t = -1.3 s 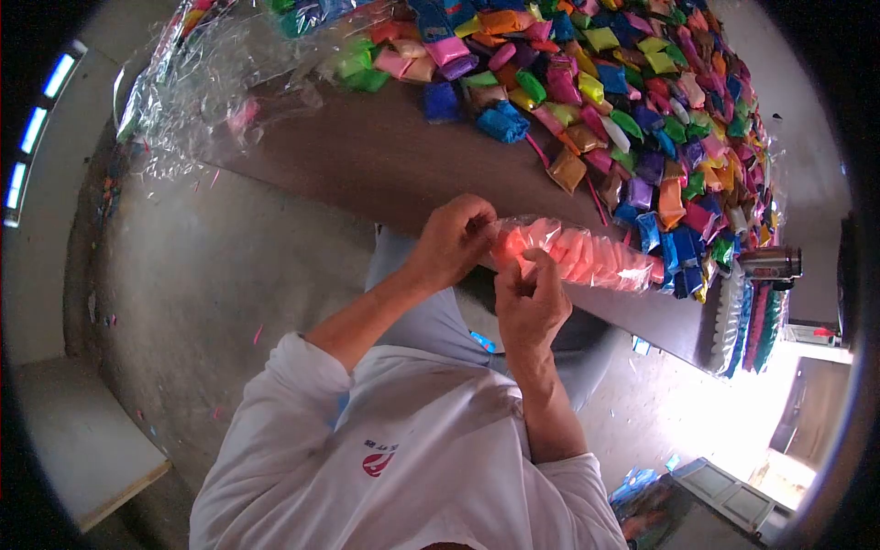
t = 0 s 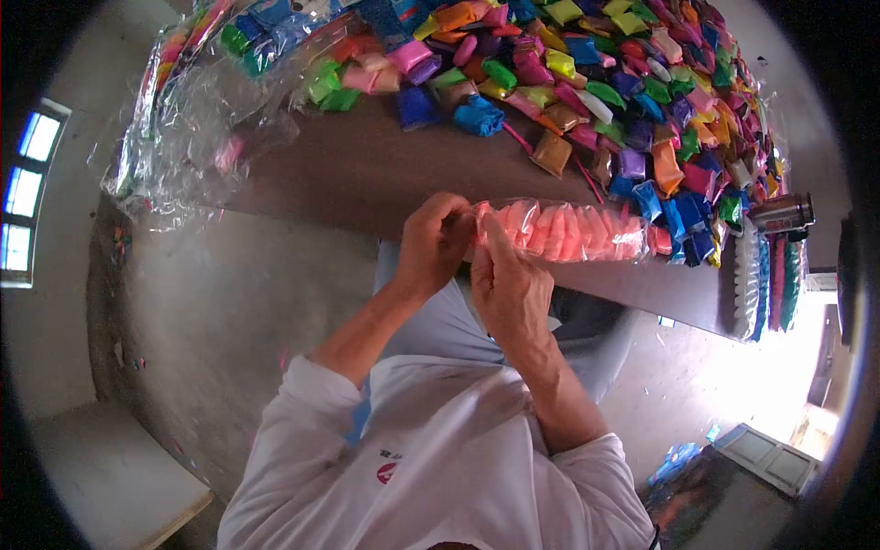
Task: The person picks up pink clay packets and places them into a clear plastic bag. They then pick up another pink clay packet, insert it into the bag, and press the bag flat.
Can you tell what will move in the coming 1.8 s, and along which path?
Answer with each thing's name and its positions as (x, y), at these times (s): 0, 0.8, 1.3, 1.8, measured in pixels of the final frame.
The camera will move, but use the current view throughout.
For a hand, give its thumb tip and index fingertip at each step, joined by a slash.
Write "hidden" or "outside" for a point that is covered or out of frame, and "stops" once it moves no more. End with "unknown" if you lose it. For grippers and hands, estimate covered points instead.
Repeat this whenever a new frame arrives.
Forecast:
right hand: (485, 247)/(490, 219) (481, 260)/(489, 223) (483, 255)/(485, 230) (490, 251)/(497, 237)

